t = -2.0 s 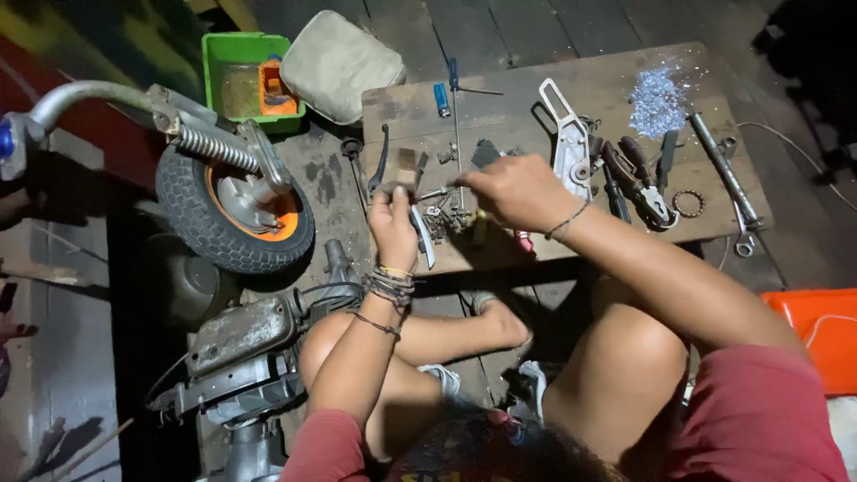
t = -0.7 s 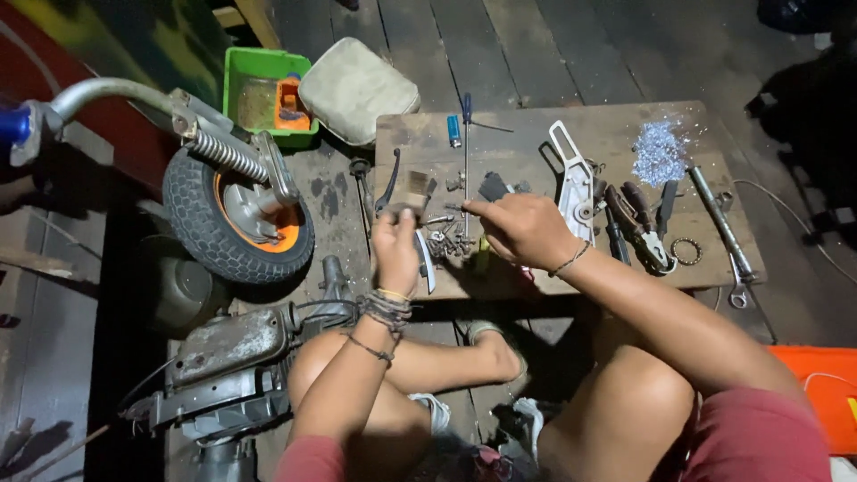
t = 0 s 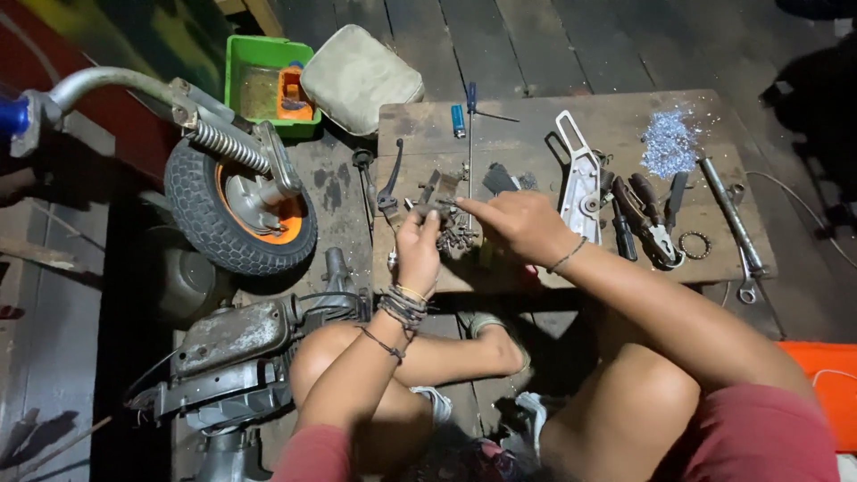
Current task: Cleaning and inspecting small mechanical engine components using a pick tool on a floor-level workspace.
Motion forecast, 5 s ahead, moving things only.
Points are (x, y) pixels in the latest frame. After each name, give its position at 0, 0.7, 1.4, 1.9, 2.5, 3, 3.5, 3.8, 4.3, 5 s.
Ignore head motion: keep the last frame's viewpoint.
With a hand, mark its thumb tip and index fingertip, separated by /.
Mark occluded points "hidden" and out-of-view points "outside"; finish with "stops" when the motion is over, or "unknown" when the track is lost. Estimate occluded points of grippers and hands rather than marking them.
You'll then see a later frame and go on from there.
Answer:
small metal engine part with a flat brown tab: (439, 197) (438, 195) (410, 184) (417, 195) (437, 196) (439, 196) (440, 196) (441, 197) (440, 195) (416, 187)
thin metal pick tool: (451, 201) (458, 196) (481, 194) (468, 191) (461, 194) (461, 195) (462, 194) (462, 194) (458, 195) (466, 199)
left hand: (433, 214)/(439, 210) (430, 214)/(437, 212) (407, 201)/(415, 199) (413, 211)/(420, 204) (434, 213)/(443, 211) (438, 214)/(445, 210) (440, 215)/(448, 211) (439, 214)/(446, 209) (438, 212)/(445, 210) (414, 203)/(422, 199)
right hand: (490, 210)/(458, 196) (496, 195)/(464, 190) (512, 199)/(490, 191) (495, 195)/(472, 186) (496, 208)/(471, 195) (494, 208)/(473, 194) (496, 208)/(476, 194) (495, 210)/(476, 195) (492, 203)/(463, 192) (498, 209)/(479, 198)

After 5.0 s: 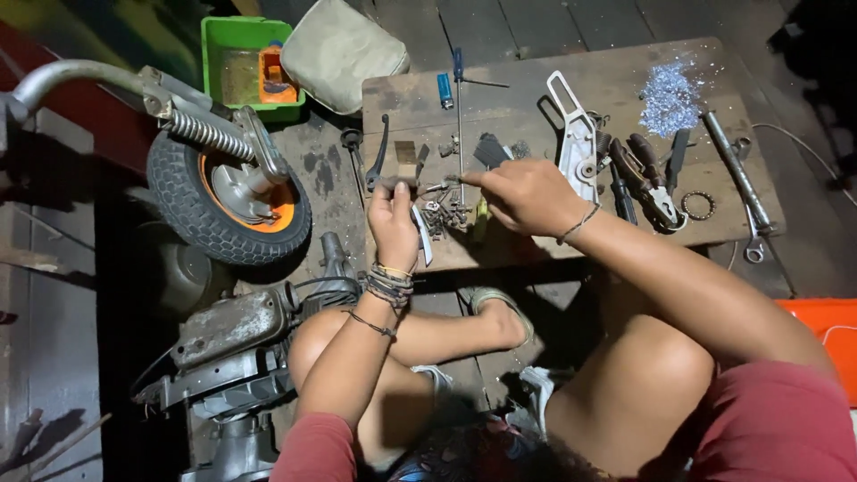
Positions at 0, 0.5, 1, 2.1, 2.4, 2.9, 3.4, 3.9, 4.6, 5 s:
small metal engine part with a flat brown tab: (404, 169) (427, 174) (417, 173) (411, 170) (435, 178) (438, 173) (446, 190) (415, 174) (435, 175) (420, 172)
thin metal pick tool: (455, 178) (451, 174) (450, 174) (459, 176) (447, 180) (437, 171) (434, 165) (458, 177) (453, 164) (455, 175)
left hand: (404, 185)/(411, 181) (423, 190)/(436, 190) (410, 189)/(416, 184) (405, 186)/(413, 183) (431, 198)/(435, 193) (431, 192)/(435, 185) (447, 200)/(450, 196) (410, 186)/(414, 181) (426, 191)/(431, 188) (415, 189)/(420, 185)
right hand: (489, 187)/(469, 177) (485, 187)/(462, 173) (480, 182)/(456, 173) (486, 176)/(473, 178) (479, 181)/(447, 174) (477, 177)/(446, 168) (473, 175)/(440, 163) (491, 189)/(473, 177) (492, 175)/(459, 160) (493, 188)/(470, 172)

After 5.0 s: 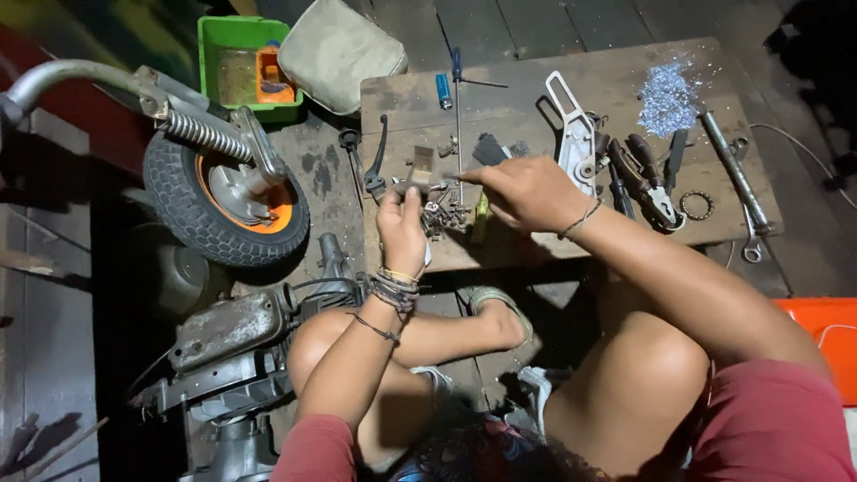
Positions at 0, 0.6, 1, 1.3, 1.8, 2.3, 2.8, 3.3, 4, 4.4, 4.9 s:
small metal engine part with a flat brown tab: (419, 174) (393, 170) (416, 176) (406, 168) (406, 168) (420, 171) (425, 173) (441, 179) (440, 179) (440, 180) (386, 168)
left hand: (414, 191)/(419, 186) (392, 188)/(394, 177) (409, 191)/(412, 183) (401, 184)/(405, 179) (403, 184)/(407, 182) (415, 188)/(417, 184) (420, 192)/(425, 187) (432, 197)/(441, 198) (430, 195)/(439, 197) (430, 197)/(439, 197) (383, 186)/(392, 180)

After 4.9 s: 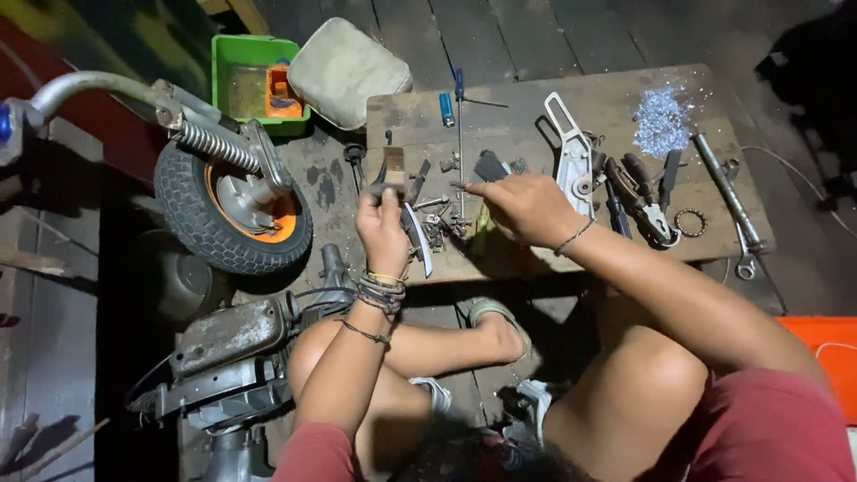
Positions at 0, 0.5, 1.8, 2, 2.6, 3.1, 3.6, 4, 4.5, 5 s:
small metal engine part with a flat brown tab: (392, 174) (439, 186) (439, 185) (384, 166) (417, 181) (441, 179) (507, 210) (456, 171) (451, 187) (420, 168)
thin metal pick tool: (461, 186) (448, 188) (442, 190) (477, 181) (483, 183) (495, 193) (540, 230) (556, 200) (472, 195) (470, 182)
left hand: (388, 192)/(397, 186) (431, 203)/(438, 203) (434, 203)/(437, 195) (379, 184)/(384, 182) (415, 192)/(419, 194) (435, 192)/(440, 195) (493, 222)/(498, 223) (448, 192)/(455, 189) (438, 202)/(443, 204) (414, 184)/(420, 191)
right hand: (496, 196)/(472, 185) (478, 200)/(459, 188) (470, 199)/(447, 191) (503, 196)/(488, 182) (516, 200)/(496, 185) (532, 201)/(511, 192) (577, 246)/(553, 235) (595, 211)/(565, 202) (509, 199)/(489, 196) (498, 183)/(485, 180)

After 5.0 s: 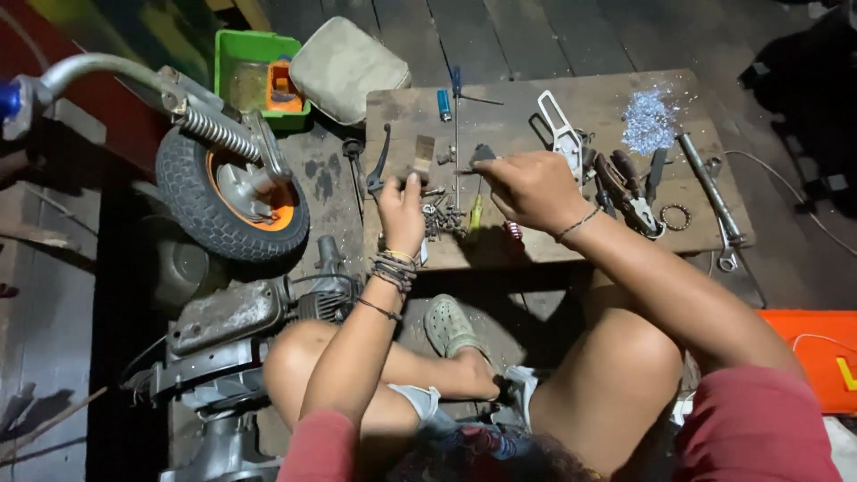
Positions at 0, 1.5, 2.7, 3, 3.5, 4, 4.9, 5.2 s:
small metal engine part with a flat brown tab: (420, 162) (433, 177) (418, 175) (422, 188) (429, 186) (438, 192) stops
thin metal pick tool: (469, 171) (454, 174) (458, 184) (464, 158) (460, 182) (454, 191) (465, 188) (458, 199)
left hand: (414, 177)/(420, 184) (425, 192)/(430, 190) (414, 194)/(418, 191) (418, 205)/(422, 207) (424, 199)/(431, 199) (435, 206)/(439, 206) stops
right hand: (496, 173)/(483, 169) (466, 179)/(468, 176) (465, 185)/(482, 188) (483, 164)/(500, 173) (474, 176)/(490, 188) (466, 189)/(484, 197) (475, 188)/(491, 191) (470, 200)/(486, 201)

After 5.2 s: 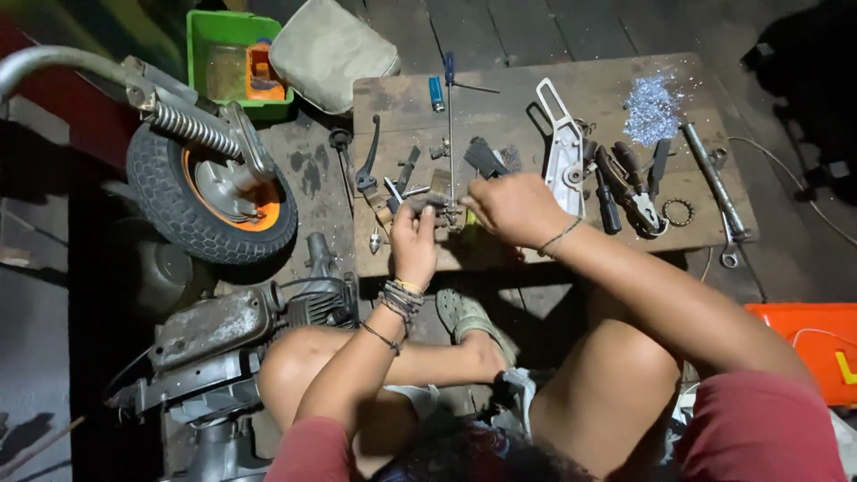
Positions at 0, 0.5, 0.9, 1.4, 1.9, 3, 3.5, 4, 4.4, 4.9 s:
small metal engine part with a flat brown tab: (437, 193) (439, 194) (435, 192) (424, 188) (435, 193) (431, 191) (431, 187) (419, 185) (422, 189) (435, 194)
thin metal pick tool: (457, 201) (472, 184) (461, 190) (452, 203) (450, 201) (464, 178) (479, 172) (478, 178) (469, 177) (461, 195)
left hand: (435, 211)/(439, 215) (435, 209)/(438, 212) (428, 207)/(433, 206) (413, 203)/(419, 203) (432, 206)/(436, 206) (423, 206)/(429, 206) (424, 202)/(429, 205) (411, 200)/(417, 203) (413, 205)/(425, 204) (431, 209)/(436, 206)
right hand: (470, 202)/(487, 202) (485, 179)/(503, 186) (476, 190)/(498, 194) (464, 203)/(490, 204) (462, 203)/(489, 208) (482, 181)/(507, 189) (495, 181)/(522, 185) (492, 186)/(518, 187) (484, 184)/(509, 185) (481, 198)/(506, 201)

